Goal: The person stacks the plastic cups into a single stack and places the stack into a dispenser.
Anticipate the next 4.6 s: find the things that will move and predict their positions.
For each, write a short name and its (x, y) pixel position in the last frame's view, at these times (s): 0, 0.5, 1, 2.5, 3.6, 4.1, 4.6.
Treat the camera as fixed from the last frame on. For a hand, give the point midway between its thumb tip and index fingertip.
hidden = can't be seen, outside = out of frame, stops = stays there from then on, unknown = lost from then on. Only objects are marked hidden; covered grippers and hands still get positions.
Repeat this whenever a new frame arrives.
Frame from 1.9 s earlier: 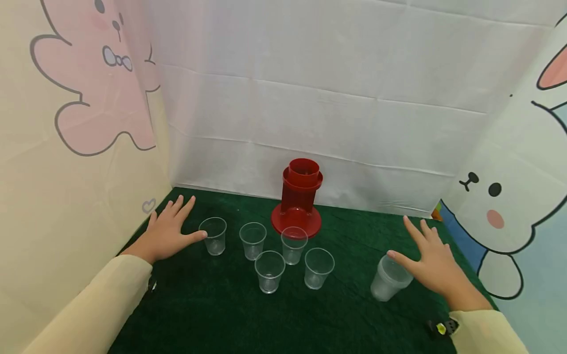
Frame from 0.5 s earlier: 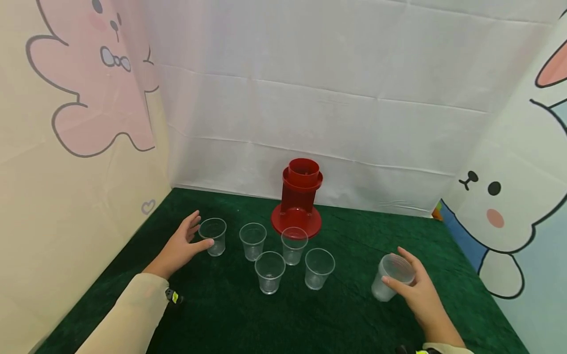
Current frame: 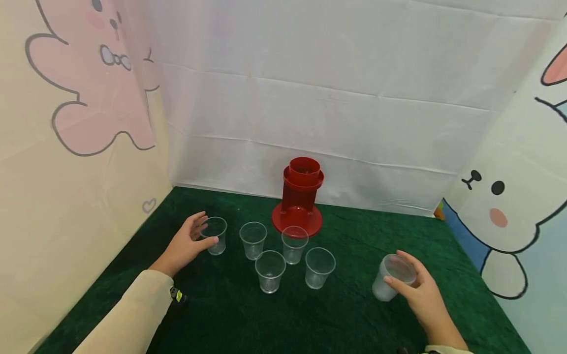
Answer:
clear plastic cup: (214, 235) (215, 236) (216, 236) (241, 208) (334, 226) (374, 236) (398, 238)
left hand: (209, 226) (210, 226) (211, 226) (237, 198) (334, 216) (375, 225) (401, 227)

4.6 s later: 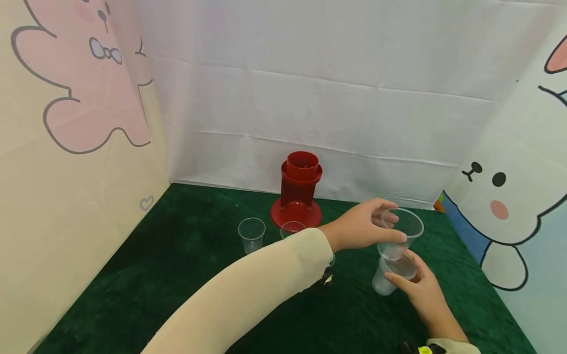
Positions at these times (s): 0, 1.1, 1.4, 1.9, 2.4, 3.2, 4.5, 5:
clear plastic cup: (398, 233) (406, 247) (403, 252) (399, 261) (395, 267) stops
left hand: (400, 222) (411, 236) (409, 240) (402, 251) (401, 254) (397, 248) (345, 219) (305, 209)

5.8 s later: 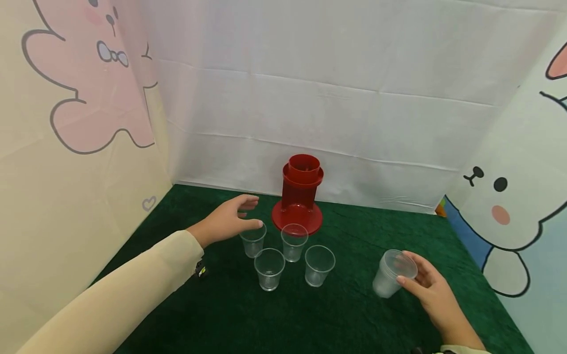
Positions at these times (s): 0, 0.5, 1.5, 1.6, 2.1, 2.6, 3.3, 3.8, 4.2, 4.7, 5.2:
clear plastic cup: (253, 240) (253, 240) (253, 240) (253, 236) (253, 237) (254, 234) (255, 223) (276, 215) (292, 216) (315, 223) (341, 228)
left hand: (258, 211) (246, 216) (249, 227) (250, 228) (252, 230) (252, 228) (253, 217) (271, 213) (287, 217) (312, 218) (338, 219)

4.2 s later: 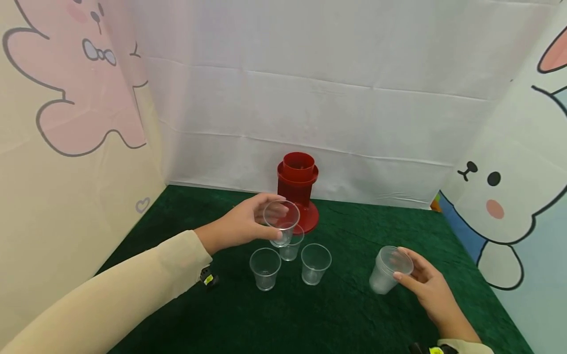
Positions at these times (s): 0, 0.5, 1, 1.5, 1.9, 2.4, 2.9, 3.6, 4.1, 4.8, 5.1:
clear plastic cup: (281, 222) (307, 224) (332, 227) (357, 223) (376, 224) (393, 213) (400, 219) (398, 240) (398, 246) (393, 264) (392, 266)
left hand: (282, 217) (307, 217) (334, 218) (360, 215) (381, 216) (398, 204) (404, 211) (403, 231) (403, 237) (400, 248) (396, 244)

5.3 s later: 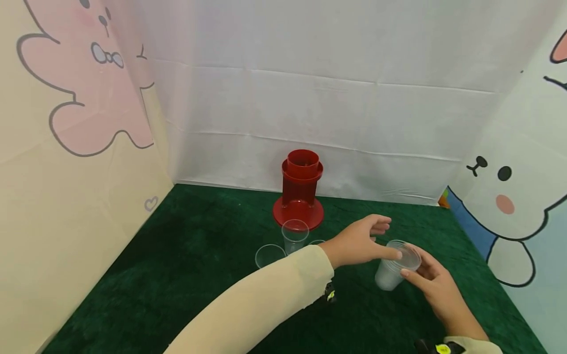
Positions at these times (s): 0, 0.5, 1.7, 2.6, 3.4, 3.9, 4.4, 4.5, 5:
clear plastic cup: (270, 256) (270, 256) (270, 256) (270, 256) (269, 268) (268, 266) (272, 263) (273, 263) (278, 264)
left hand: (395, 237) (373, 239) (300, 247) (270, 246) (274, 257) (271, 257) (273, 255) (275, 255) (280, 258)

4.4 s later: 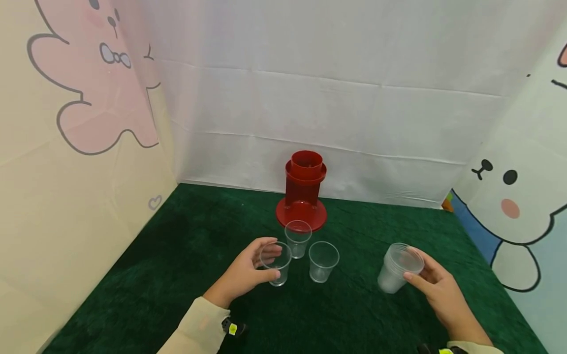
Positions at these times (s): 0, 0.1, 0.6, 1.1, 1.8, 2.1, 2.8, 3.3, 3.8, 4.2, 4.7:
clear plastic cup: (276, 263) (277, 263) (282, 264) (286, 264) (304, 271) (314, 279) (351, 272) (368, 245) (379, 222) (399, 213) (412, 229)
left hand: (276, 255) (277, 255) (283, 259) (287, 259) (304, 265) (315, 273) (352, 266) (371, 237) (383, 214) (405, 206) (418, 220)

